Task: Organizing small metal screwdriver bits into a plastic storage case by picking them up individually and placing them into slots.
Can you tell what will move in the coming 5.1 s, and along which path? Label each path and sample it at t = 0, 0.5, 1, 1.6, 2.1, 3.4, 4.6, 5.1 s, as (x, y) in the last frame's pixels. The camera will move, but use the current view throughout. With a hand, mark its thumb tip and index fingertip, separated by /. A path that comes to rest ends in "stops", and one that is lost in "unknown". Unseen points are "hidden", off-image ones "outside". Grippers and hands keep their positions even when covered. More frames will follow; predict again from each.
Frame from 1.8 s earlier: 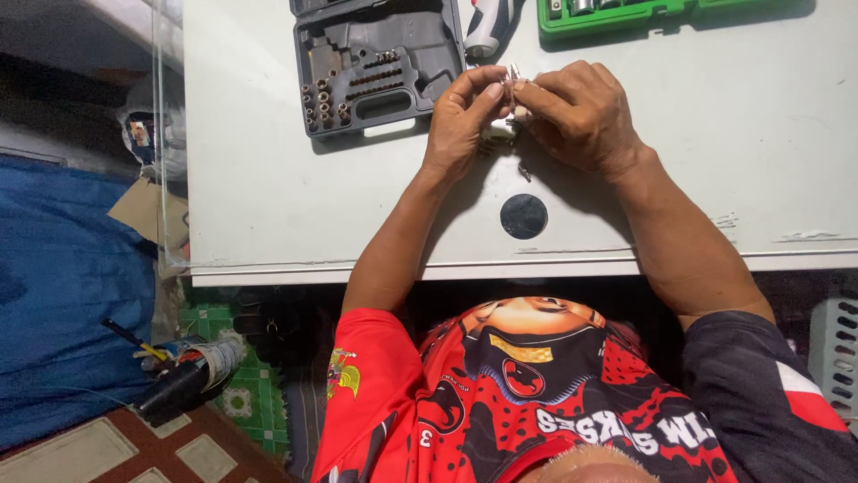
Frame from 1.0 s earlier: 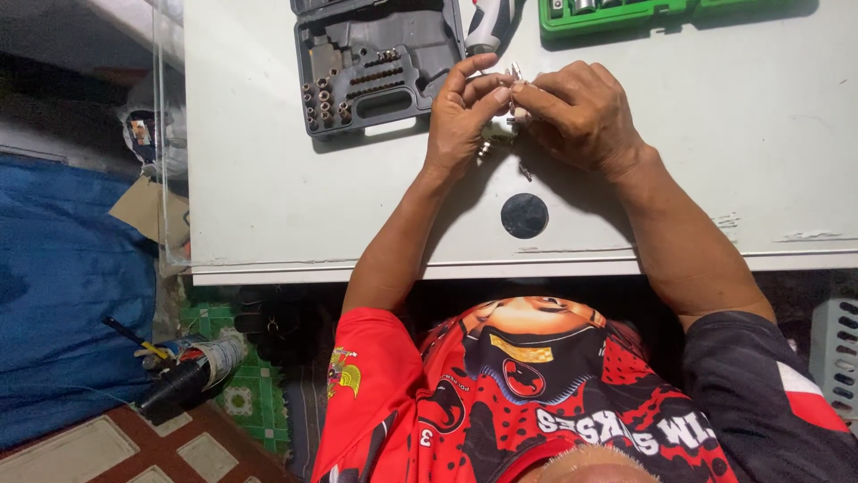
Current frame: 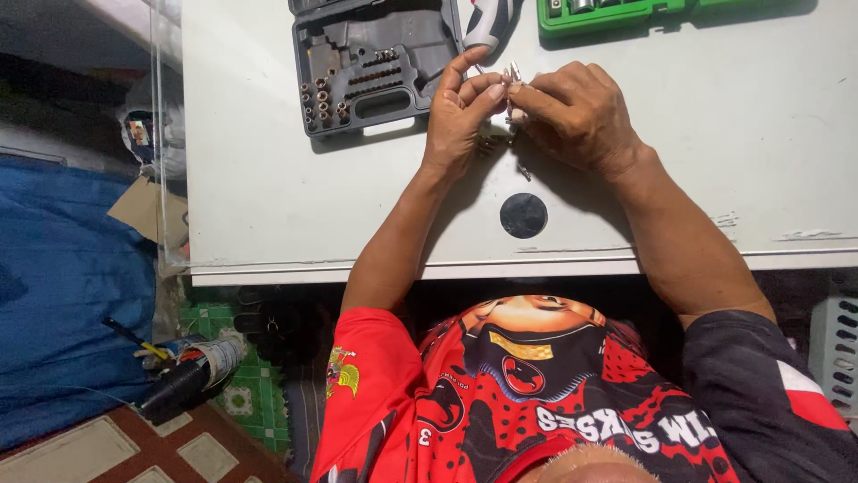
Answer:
small patterned cleaning rag: (531, 123) (531, 123) (533, 124) (532, 123) (535, 125) (534, 133) (540, 139) (539, 140)
left hand: (500, 87)/(486, 51) (501, 89)/(484, 51) (502, 91)/(480, 43) (510, 96)/(485, 42) (509, 95)/(483, 42) (511, 96)/(487, 43) (517, 101)/(489, 43) (516, 103)/(489, 44)
right hand: (517, 110)/(512, 91) (520, 107)/(515, 89) (519, 110)/(515, 89) (523, 103)/(516, 88) (524, 105)/(520, 89) (522, 99)/(520, 89) (528, 95)/(531, 86) (530, 94)/(532, 85)

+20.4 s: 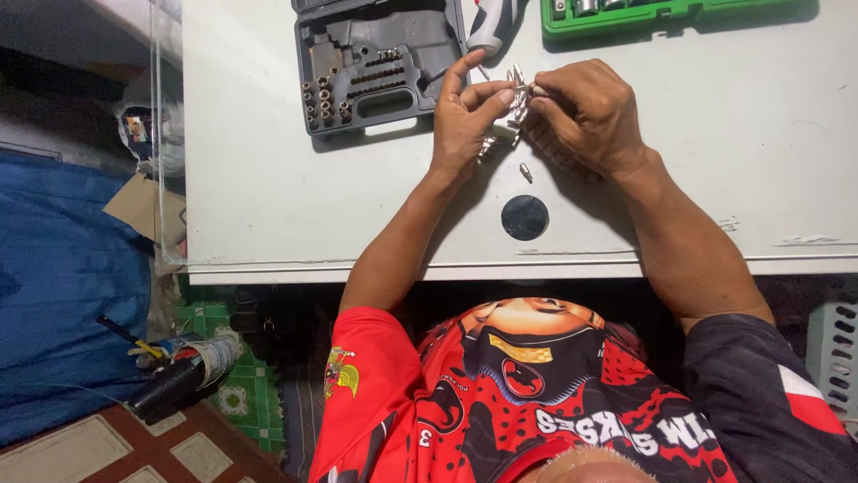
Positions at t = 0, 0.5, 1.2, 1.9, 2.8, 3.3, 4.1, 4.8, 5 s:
small metal screwdriver bit: (520, 89) (520, 88) (518, 91) (520, 92) (522, 92) (527, 96) (522, 95) (502, 103) (494, 107)
small patterned cleaning rag: (546, 137) (544, 134) (542, 132) (543, 134) (541, 134) (544, 136) (541, 136) (529, 141) (522, 146)
left hand: (509, 95)/(484, 55) (510, 91)/(486, 59) (504, 88)/(484, 59) (511, 93)/(493, 62) (514, 97)/(493, 52) (524, 105)/(500, 48) (517, 100)/(505, 53) (499, 111)/(477, 63) (493, 114)/(471, 68)
right hand: (534, 96)/(541, 83) (532, 95)/(540, 84) (526, 103)/(535, 90) (529, 98)/(535, 87) (523, 110)/(526, 95) (529, 100)/(536, 87) (527, 102)/(532, 87) (511, 110)/(515, 94) (500, 115)/(503, 100)

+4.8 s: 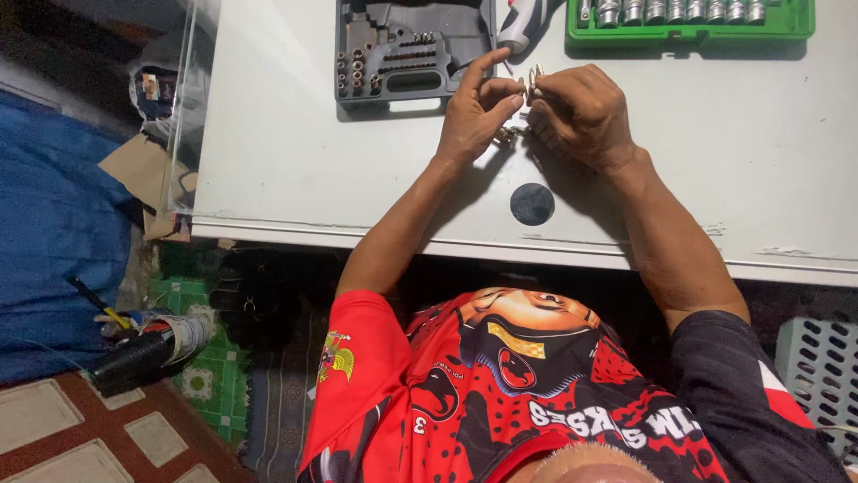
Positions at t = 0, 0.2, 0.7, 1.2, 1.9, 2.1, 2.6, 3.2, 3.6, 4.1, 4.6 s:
small metal screwdriver bit: (526, 91) (518, 95) (418, 46) (398, 28) (405, 33) (407, 33) (404, 35) hidden hidden hidden hidden
small patterned cleaning rag: (547, 129) (540, 133) (540, 128) (543, 125) (551, 123) (554, 122) (553, 131) (560, 138) (561, 139) (556, 136) (554, 134)
left hand: (521, 100)/(507, 52) (517, 101)/(502, 55) (418, 50)/(397, 19) (395, 33)/outside (400, 42)/(403, 5) (399, 41)/(401, 6) (397, 46)/(398, 10) (493, 76)/(503, 39) (522, 83)/(526, 55) (516, 99)/(526, 54) (532, 99)/(536, 57)
right hand: (534, 98)/(540, 83) (523, 102)/(528, 88) (526, 102)/(533, 86) (529, 112)/(537, 91) (539, 101)/(544, 99) (539, 104)/(545, 97) (541, 95)/(547, 93) (546, 96)/(552, 77) stops

